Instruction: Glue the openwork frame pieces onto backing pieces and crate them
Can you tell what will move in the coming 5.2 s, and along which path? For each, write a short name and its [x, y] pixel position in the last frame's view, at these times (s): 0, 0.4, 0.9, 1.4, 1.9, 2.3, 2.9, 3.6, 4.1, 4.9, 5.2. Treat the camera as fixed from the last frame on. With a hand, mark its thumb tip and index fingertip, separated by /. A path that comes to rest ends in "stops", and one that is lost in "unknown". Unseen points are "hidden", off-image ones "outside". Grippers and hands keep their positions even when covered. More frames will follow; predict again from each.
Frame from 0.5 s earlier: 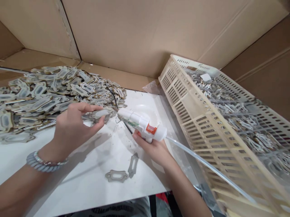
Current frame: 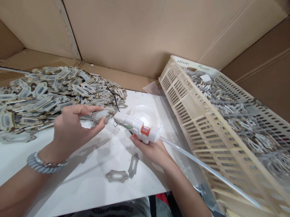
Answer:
white hot glue gun: [137, 127] [137, 126] [137, 126] [137, 126] [138, 126] [149, 119] [152, 124] [149, 125] [148, 123] [139, 133] [136, 133]
gray ornate frame piece: [101, 115] [100, 114] [100, 115] [100, 114] [101, 114] [110, 124] [124, 139] [122, 149] [121, 150] [87, 104] [86, 108]
left hand: [105, 116]/[83, 125] [103, 114]/[85, 126] [104, 115]/[93, 121] [103, 114]/[89, 124] [104, 114]/[89, 125] unknown
right hand: [132, 137]/[139, 142] [132, 136]/[138, 142] [133, 136]/[138, 142] [133, 136]/[139, 141] [133, 137]/[139, 141] [134, 134]/[138, 134] [126, 143]/[130, 137] [127, 153]/[138, 148] [130, 148]/[132, 138] [127, 143]/[129, 148] [125, 143]/[127, 145]

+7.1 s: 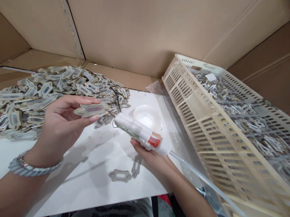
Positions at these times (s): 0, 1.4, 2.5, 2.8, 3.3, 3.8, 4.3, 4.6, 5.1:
white hot glue gun: [139, 132] [151, 122] [140, 133] [138, 132] [138, 132] [146, 127] [154, 122] [154, 124] [154, 126]
gray ornate frame piece: [120, 175] [123, 175] [100, 113] [100, 113] [99, 113] [104, 118] [128, 137] [127, 142] [126, 153]
left hand: [105, 117]/[89, 104] [120, 172]/[123, 161] [101, 117]/[91, 114] [102, 116]/[91, 115] [103, 115]/[89, 119] [108, 123]/[86, 123] [128, 139]/[108, 131] [126, 127]/[124, 132] [125, 141]/[136, 139]
right hand: [131, 143]/[138, 146] [140, 132]/[141, 137] [133, 140]/[141, 146] [134, 139]/[141, 145] [133, 139]/[143, 144] [137, 135]/[144, 140] [132, 143]/[139, 134] [131, 147]/[138, 137] [136, 147]/[137, 141]

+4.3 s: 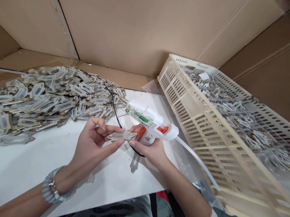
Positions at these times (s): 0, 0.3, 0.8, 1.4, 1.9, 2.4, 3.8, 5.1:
white hot glue gun: [149, 121] [149, 123] [149, 125] [142, 132] [137, 132] [136, 132] [148, 123] [150, 120]
gray ornate frame piece: [122, 136] [122, 142] [120, 151] [93, 114] [91, 114] [91, 114] hidden hidden
gray ornate frame piece: [135, 162] [135, 162] [135, 162] [135, 162] [135, 162] [135, 162] [135, 162] [122, 137]
left hand: [123, 139]/[104, 132] [121, 126]/[120, 132] [120, 141]/[132, 139] [104, 121]/[94, 109] [102, 120]/[91, 108] [102, 119]/[91, 108] [113, 132]/[117, 129] [116, 138]/[117, 134]
right hand: [128, 142]/[134, 134] [127, 147]/[134, 137] [131, 146]/[133, 140] [129, 142]/[135, 147] [126, 142]/[139, 146] [127, 140]/[140, 145] [135, 133]/[142, 138] [133, 132]/[138, 136]

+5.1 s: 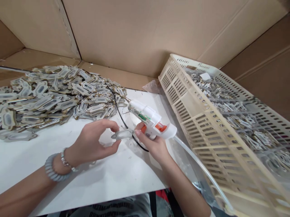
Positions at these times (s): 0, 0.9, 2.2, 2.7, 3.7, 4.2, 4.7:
white hot glue gun: [150, 119] [151, 113] [136, 128] [136, 128] [138, 127] [153, 116] [150, 118]
gray ornate frame piece: [123, 134] [127, 133] [100, 111] [100, 111] [99, 109] [120, 128] [126, 134]
left hand: [117, 136]/[118, 132] [122, 137]/[127, 136] [102, 115]/[96, 106] [101, 115]/[96, 106] [100, 114]/[93, 104] [118, 135]/[110, 122] [125, 142]/[112, 126]
right hand: [134, 131]/[138, 134] [135, 128]/[139, 129] [132, 135]/[142, 142] [133, 135]/[142, 142] [133, 135]/[143, 141] [131, 133]/[135, 127] [128, 138]/[131, 129]

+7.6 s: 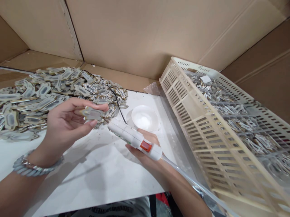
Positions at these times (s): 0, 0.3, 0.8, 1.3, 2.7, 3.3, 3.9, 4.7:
white hot glue gun: [133, 137] [133, 137] [134, 137] [144, 126] [121, 134] stops
gray ornate frame piece: [92, 114] [93, 114] [90, 112] [93, 108] hidden hidden hidden hidden
gray ornate frame piece: hidden hidden hidden hidden hidden [82, 107] [81, 95] [82, 100]
left hand: [100, 118]/[98, 109] [99, 119]/[96, 109] [99, 117]/[93, 107] [99, 113]/[94, 106] [83, 101]/[76, 101] [87, 107]/[78, 110] [84, 100]/[78, 91] [79, 99]/[80, 95]
right hand: [127, 143]/[139, 150] [127, 143]/[140, 149] [127, 144]/[140, 148] [133, 135]/[143, 140] [133, 140]/[131, 136] [130, 137]/[132, 135] [130, 138]/[128, 130] [129, 141]/[125, 131]

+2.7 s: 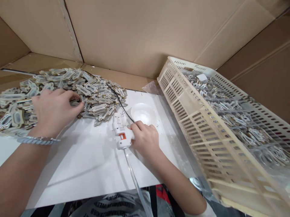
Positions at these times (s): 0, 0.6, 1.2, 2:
gray ornate frame piece: hidden [84, 105] [83, 94] [84, 99]
left hand: [85, 99]/[78, 100] [89, 105]/[81, 108] [86, 98]/[80, 91] [82, 98]/[82, 94]
right hand: [133, 136]/[131, 132] [130, 134]/[132, 131] [130, 135]/[128, 127] [129, 137]/[125, 127]

